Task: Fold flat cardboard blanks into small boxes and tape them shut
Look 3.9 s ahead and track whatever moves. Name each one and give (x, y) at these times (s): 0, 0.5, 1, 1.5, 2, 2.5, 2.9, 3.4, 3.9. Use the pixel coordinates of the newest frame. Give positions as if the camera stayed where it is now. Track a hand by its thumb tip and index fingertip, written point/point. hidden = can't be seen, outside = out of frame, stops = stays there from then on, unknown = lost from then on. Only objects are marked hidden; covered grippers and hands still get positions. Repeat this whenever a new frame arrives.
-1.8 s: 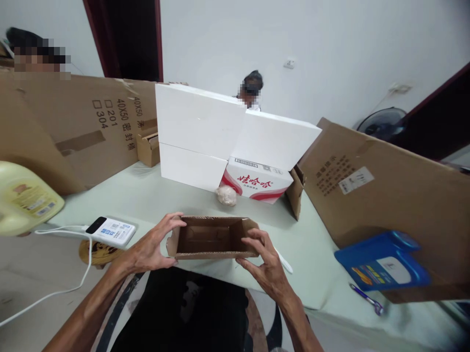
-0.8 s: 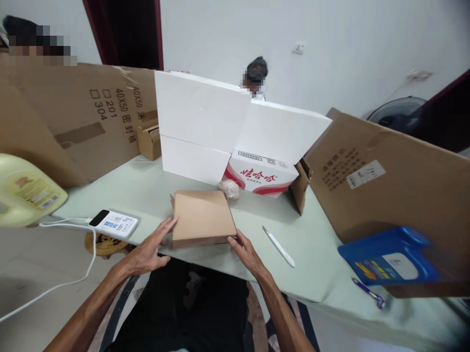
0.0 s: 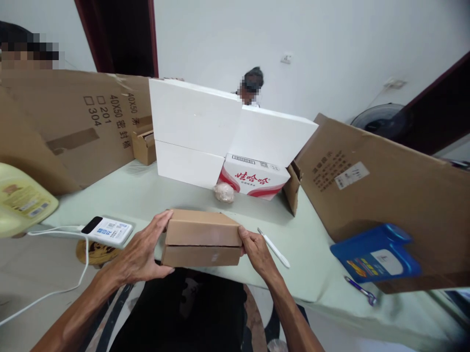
small brown cardboard box: (203, 239) (204, 230) stops
white utility knife: (275, 249) (275, 249) (271, 240) (233, 236) (218, 226) (248, 227) (254, 244) (253, 246) (240, 233)
strip of clear tape: (214, 254) (214, 232) (211, 226) stops
left hand: (169, 261)/(173, 210) (174, 249)/(177, 210) (174, 248)/(181, 223) (174, 249)/(183, 224) (171, 249)/(183, 223) (172, 250)/(183, 224) (172, 249)/(182, 219) (172, 250)/(183, 223) (171, 250)/(186, 227)
right hand: (240, 225)/(243, 250) (242, 220)/(238, 238) (273, 242)/(273, 248) (242, 239)/(236, 237) (232, 228)/(234, 231) (256, 229)/(252, 228) (258, 243)/(256, 244) (252, 241)/(251, 241) (247, 235)/(239, 232)

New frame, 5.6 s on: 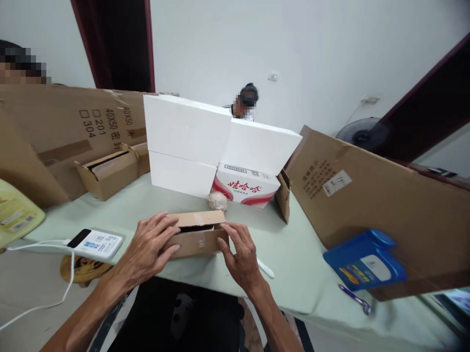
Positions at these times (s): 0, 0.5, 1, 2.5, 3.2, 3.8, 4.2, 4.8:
small brown cardboard box: (194, 235) (186, 237) (184, 235) (184, 236) (182, 239) stops
strip of clear tape: (200, 229) hidden hidden (187, 226) (187, 230) (188, 229) stops
left hand: (175, 241)/(181, 232) (192, 244)/(199, 241) (188, 239)/(195, 239) (180, 224)/(175, 229) (189, 225)/(186, 229) (187, 228)/(187, 228) (185, 227)/(189, 222) (189, 229)/(187, 237)
right hand: (222, 236)/(218, 224) (202, 238)/(204, 241) (202, 239)/(204, 242) (207, 240)/(206, 249) (204, 246)/(203, 230) (203, 245)/(199, 233) (202, 247)/(198, 235) (202, 248)/(198, 231)

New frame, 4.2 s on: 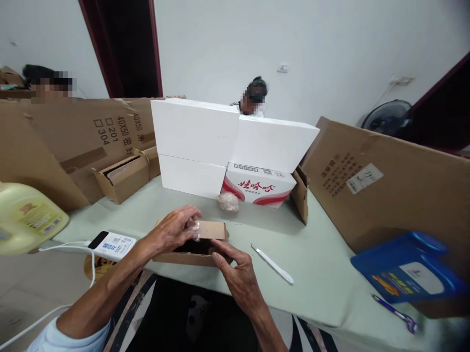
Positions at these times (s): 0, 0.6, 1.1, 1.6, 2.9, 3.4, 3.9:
strip of clear tape: (195, 231) (198, 229) (197, 232) (188, 214) hidden hidden hidden
left hand: (195, 231)/(198, 226) (198, 233)/(196, 241) (195, 230)/(193, 240) (193, 207)/(190, 215) (235, 209)/(237, 203) (233, 206)/(235, 201) (231, 200)/(236, 195)
right hand: (213, 252)/(208, 239) (213, 252)/(209, 235) (209, 259)/(203, 239) (209, 262)/(205, 241) (199, 269)/(201, 242) (198, 269)/(203, 240) (204, 271)/(206, 241)

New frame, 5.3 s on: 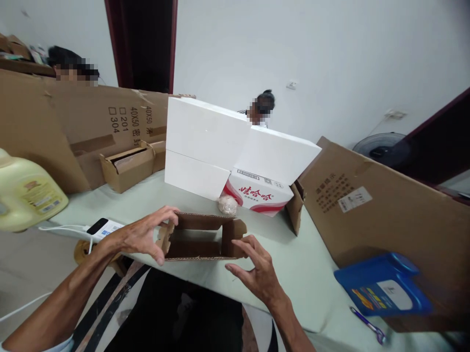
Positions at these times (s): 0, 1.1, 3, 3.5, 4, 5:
small brown cardboard box: (202, 238) (206, 231) (359, 222) (314, 203) hidden (302, 208)
left hand: (167, 263)/(175, 230) (174, 238)/(168, 210) (188, 253)/(187, 253) (189, 255)/(190, 256) stops
right hand: (225, 262)/(228, 243) (232, 245)/(257, 221) (351, 251)/(342, 259) (312, 217)/(310, 217) unknown

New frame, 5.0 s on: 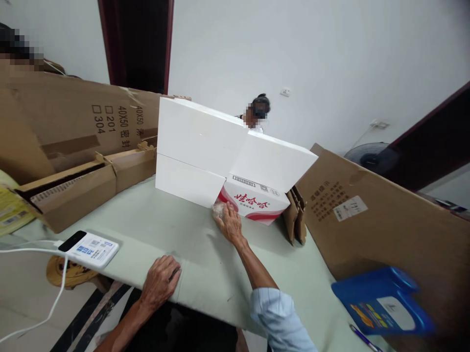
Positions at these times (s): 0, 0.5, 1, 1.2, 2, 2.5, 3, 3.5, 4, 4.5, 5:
small brown cardboard box: (75, 194) (75, 194) (75, 194) (75, 194) (112, 200) (194, 248) (200, 262) (201, 266) (201, 267) (203, 277) (202, 270)
left hand: (178, 267)/(178, 272) (178, 267)/(179, 272) (176, 239)/(173, 236) (130, 194)/(126, 187) (113, 205)/(116, 203) (184, 262)/(189, 266) (166, 240)/(171, 229) (160, 231)/(163, 225) (157, 251)/(169, 252) (155, 260)/(170, 236) (144, 287)/(173, 255)
right hand: (218, 216)/(222, 204) (218, 214)/(220, 203) (221, 220)/(225, 209) (222, 224)/(225, 211) (217, 233)/(218, 217) (201, 283)/(226, 236) (214, 296)/(237, 250) (217, 296)/(241, 252) (217, 297)/(242, 251) (235, 269)/(240, 240) (234, 247)/(225, 254)

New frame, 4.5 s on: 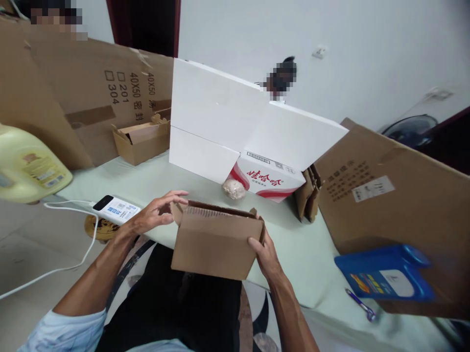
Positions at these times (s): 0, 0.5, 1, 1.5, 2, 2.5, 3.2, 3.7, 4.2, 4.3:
strip of clear tape: hidden hidden (220, 243) (224, 232) (225, 227) (225, 219) (261, 197) (246, 185) (252, 187) (253, 188)
left hand: (178, 220)/(188, 203) (167, 243)/(192, 219) (182, 226)/(197, 218) (188, 215)/(193, 217) (189, 214)/(195, 210) (172, 250)/(204, 227) (165, 244)/(199, 221) stops
right hand: (248, 234)/(253, 212) (246, 218)/(237, 224) (248, 222)/(237, 224) (236, 241)/(237, 217) (230, 226)/(224, 228) (233, 212)/(230, 221) (265, 187)/(260, 193) (248, 182)/(245, 184) (256, 183)/(252, 184) (258, 184)/(254, 184)

